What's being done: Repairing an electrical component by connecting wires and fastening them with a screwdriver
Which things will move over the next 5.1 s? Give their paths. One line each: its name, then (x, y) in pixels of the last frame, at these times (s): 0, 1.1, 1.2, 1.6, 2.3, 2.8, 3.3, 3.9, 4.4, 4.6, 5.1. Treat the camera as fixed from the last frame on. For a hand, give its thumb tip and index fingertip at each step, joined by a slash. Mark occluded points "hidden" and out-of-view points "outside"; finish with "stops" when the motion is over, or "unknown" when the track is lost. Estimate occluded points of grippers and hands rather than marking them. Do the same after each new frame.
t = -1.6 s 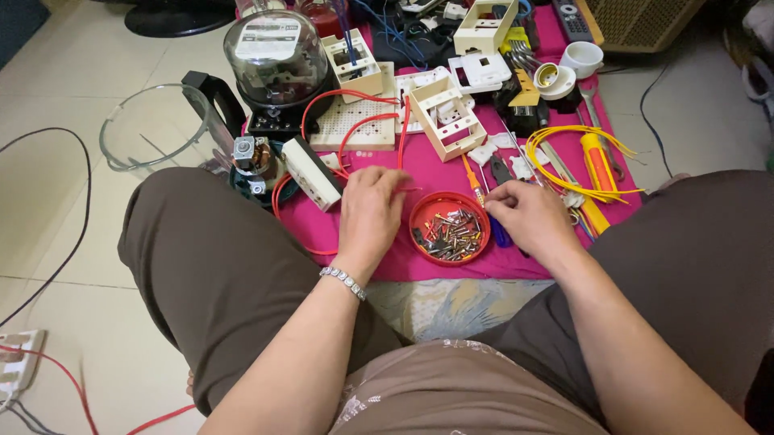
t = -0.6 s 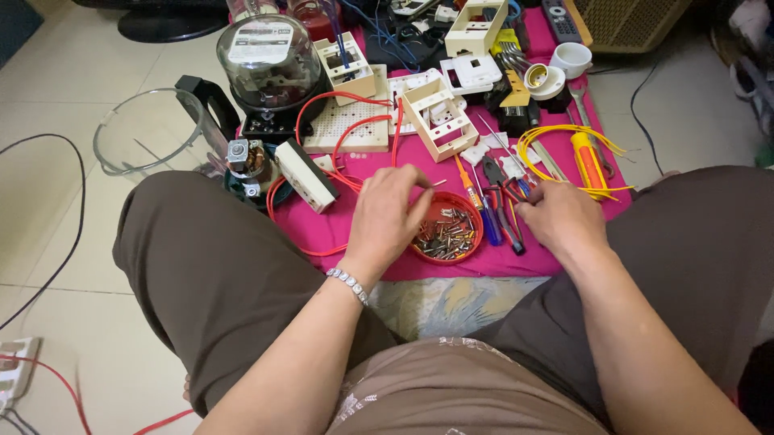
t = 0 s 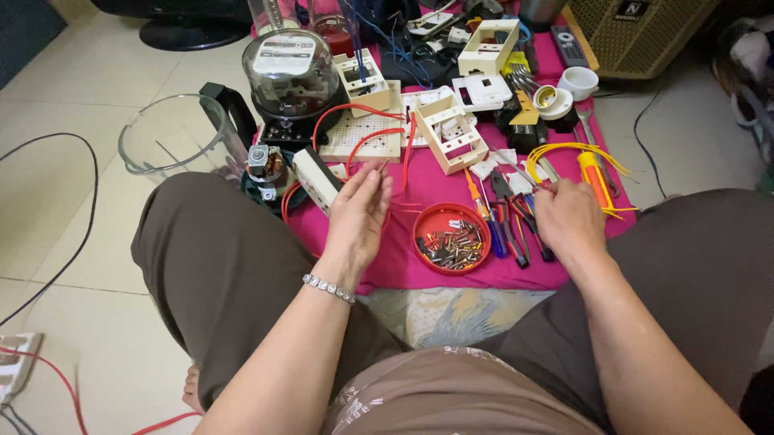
long red-handled screwdriver: (537, 186) (470, 244) (471, 245) (469, 253) (464, 256) (467, 263) (470, 263) stops
small metal plug pin: (383, 166) (377, 169) (378, 168) (382, 169) (395, 173) (408, 179) (415, 182) stops
left hand: (375, 173)/(373, 162) (372, 173)/(370, 162) (372, 174)/(371, 163) (377, 175)/(375, 163) (389, 181)/(387, 168) (401, 185)/(400, 174) (404, 189)/(412, 178) (408, 191)/(415, 182) (415, 191)/(414, 178) stops
right hand: (543, 196)/(549, 197) (478, 261)/(467, 243) (479, 257)/(467, 246) (483, 250)/(468, 265) (471, 274)/(461, 268) (466, 273)/(461, 266) (470, 273)/(461, 263) (474, 259)/(459, 265) (465, 267)/(465, 256) (469, 259)/(459, 257) (464, 264)/(462, 257)

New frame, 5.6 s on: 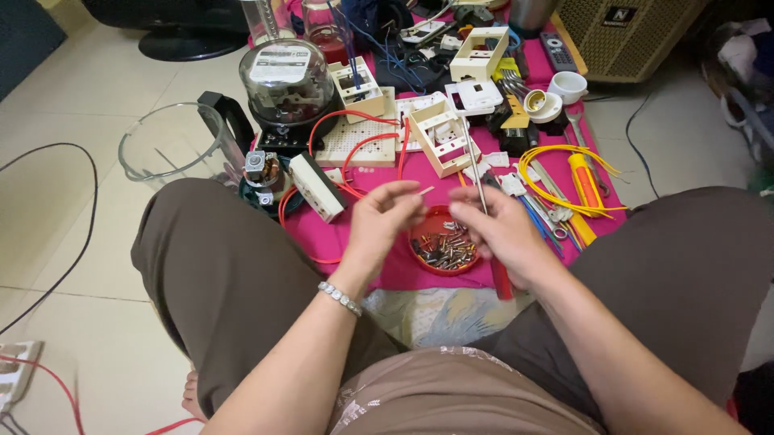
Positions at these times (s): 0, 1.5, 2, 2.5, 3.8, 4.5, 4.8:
small metal plug pin: (424, 191) (441, 207) (454, 205) (452, 208) (449, 210) stops
left hand: (419, 199)/(415, 182) (432, 212)/(435, 197) (401, 192)/(408, 187) (401, 204)/(405, 197) (427, 214)/(433, 208) stops

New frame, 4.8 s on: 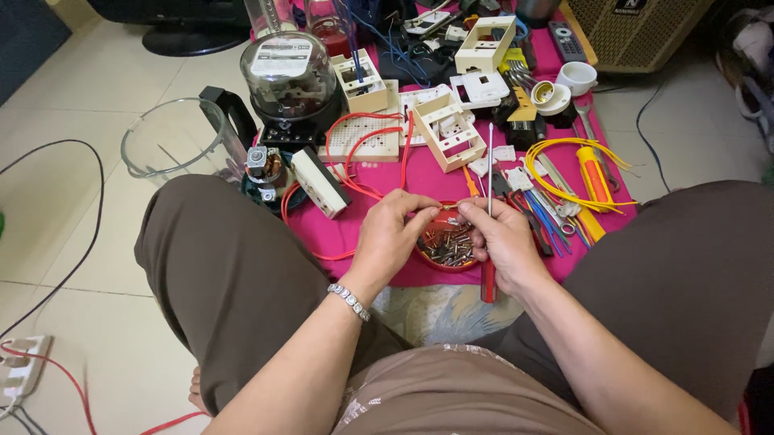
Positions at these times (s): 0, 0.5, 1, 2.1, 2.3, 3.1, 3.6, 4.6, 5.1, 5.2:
long red-handled screwdriver: (490, 214) (489, 211) (484, 208) (476, 213) (474, 214) (484, 235) stops
small metal plug pin: (450, 207) (449, 207) (446, 210) (442, 214) (442, 213) (397, 175) (400, 177) (406, 180) stops
left hand: (433, 214)/(439, 207) (432, 214)/(438, 209) (433, 219)/(439, 210) (434, 231)/(433, 222) (432, 224)/(432, 219) (394, 184)/(394, 181) (396, 185)/(396, 182) (402, 190)/(402, 188) stops
right hand: (464, 206)/(462, 206) (461, 208)/(460, 207) (459, 210)/(456, 205) (455, 221)/(450, 212) (455, 220)/(449, 208) (481, 243)/(475, 231) (476, 243)/(469, 235) (482, 238)/(481, 242) stops

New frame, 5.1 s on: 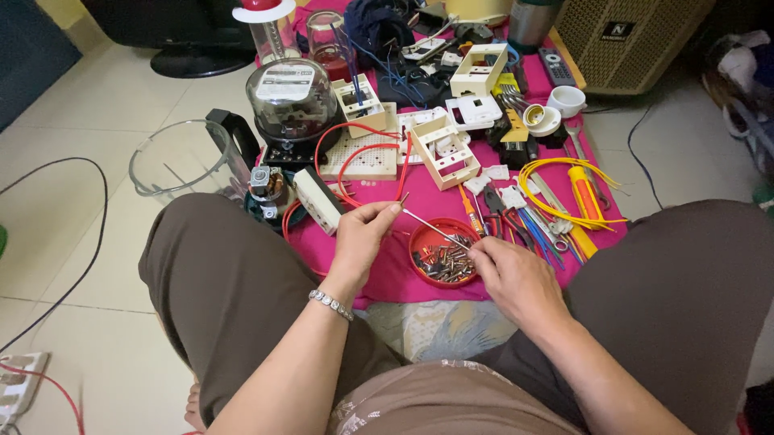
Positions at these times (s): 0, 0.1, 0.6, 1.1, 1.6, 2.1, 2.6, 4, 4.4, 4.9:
long red-handled screwdriver: (472, 251) (472, 251) (470, 256) (468, 262) (472, 277) (470, 274) (470, 265) (464, 281) (466, 286) (473, 288)
left hand: (399, 210)/(400, 207) (399, 210)/(399, 206) (399, 212)/(401, 207) (402, 211)/(403, 207) (407, 212)/(409, 210) (406, 212)/(406, 206) (407, 215)/(409, 209) (403, 211)/(406, 205) (409, 209)/(411, 202) (408, 209)/(414, 202)
right hand: (477, 257)/(476, 262) (476, 256)/(473, 262) (474, 260)/(469, 264) (467, 264)/(455, 264) (466, 265)/(454, 270) (457, 270)/(453, 266) (462, 267)/(446, 257) (452, 263)/(436, 261) (454, 265)/(434, 266) (459, 257)/(451, 269)

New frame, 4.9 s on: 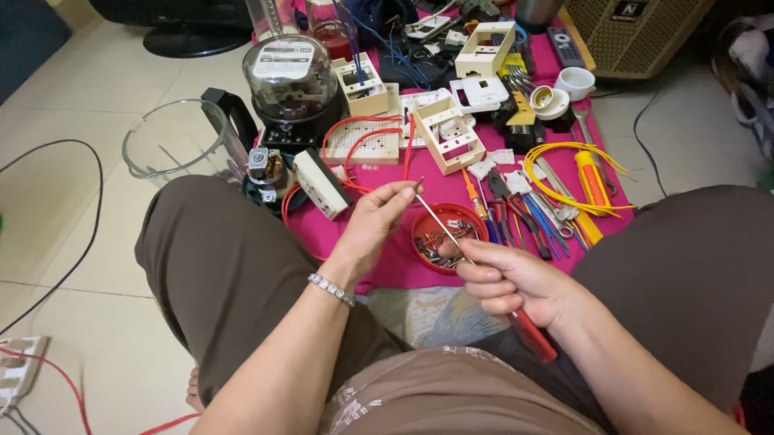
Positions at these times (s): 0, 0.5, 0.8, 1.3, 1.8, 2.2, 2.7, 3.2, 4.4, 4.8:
long red-handled screwdriver: (479, 272) (490, 261) (491, 243) (512, 251) (510, 248) (509, 249) (508, 249) (509, 246) (483, 245) (464, 253)
small metal plug pin: (418, 184) (398, 169) (424, 189) (426, 193) stops
left hand: (413, 191)/(420, 184) (385, 177)/(393, 168) (409, 192)/(408, 166) (426, 226)/(437, 205) (421, 235)/(428, 235) (426, 242)/(434, 234) (428, 242)/(431, 239) (430, 236)/(427, 232) (391, 193)/(392, 177) (381, 179)/(384, 170)
right hand: (465, 241)/(457, 252) (461, 244)/(452, 241) (465, 229)/(459, 221) (486, 240)/(482, 234) (485, 239)/(479, 234) (485, 239)/(479, 234) (485, 238)/(479, 232) (485, 236)/(480, 231) (471, 229)/(455, 235) (459, 246)/(445, 236)

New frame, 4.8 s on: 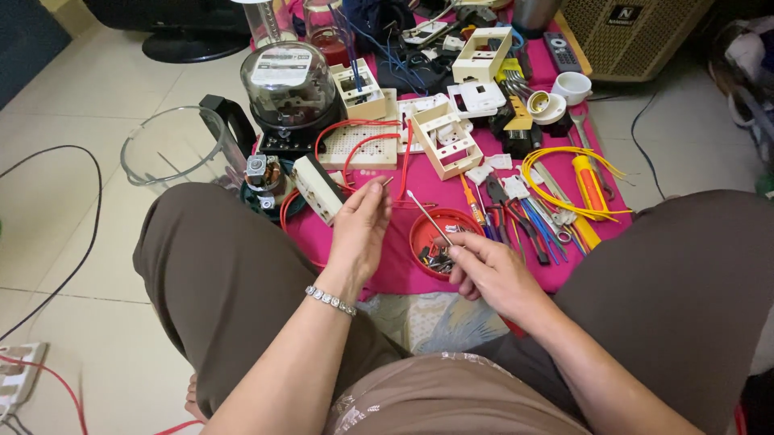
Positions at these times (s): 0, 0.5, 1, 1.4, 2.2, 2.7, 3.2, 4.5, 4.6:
long red-handled screwdriver: (462, 259) (458, 262) (461, 271) (464, 273) (473, 261) (470, 267) (472, 274) (479, 279) (479, 283)
small metal plug pin: (387, 181) (402, 188) (410, 189) (412, 191) (411, 190) (413, 191) (417, 193) (423, 198) (424, 198)
left hand: (378, 184)/(382, 176) (394, 190)/(395, 183) (402, 193)/(402, 185) (406, 198)/(405, 188) (408, 199)/(405, 190) (408, 199)/(407, 191) (412, 201)/(410, 192) (417, 206)/(417, 197) (419, 206)/(417, 197)
right hand: (457, 251)/(443, 242) (453, 255)/(437, 249) (450, 256)/(435, 246) (451, 257)/(439, 247) (458, 247)/(451, 268) (456, 251)/(446, 258) (449, 257)/(450, 252) (454, 247)/(445, 253) (449, 251)/(446, 247)

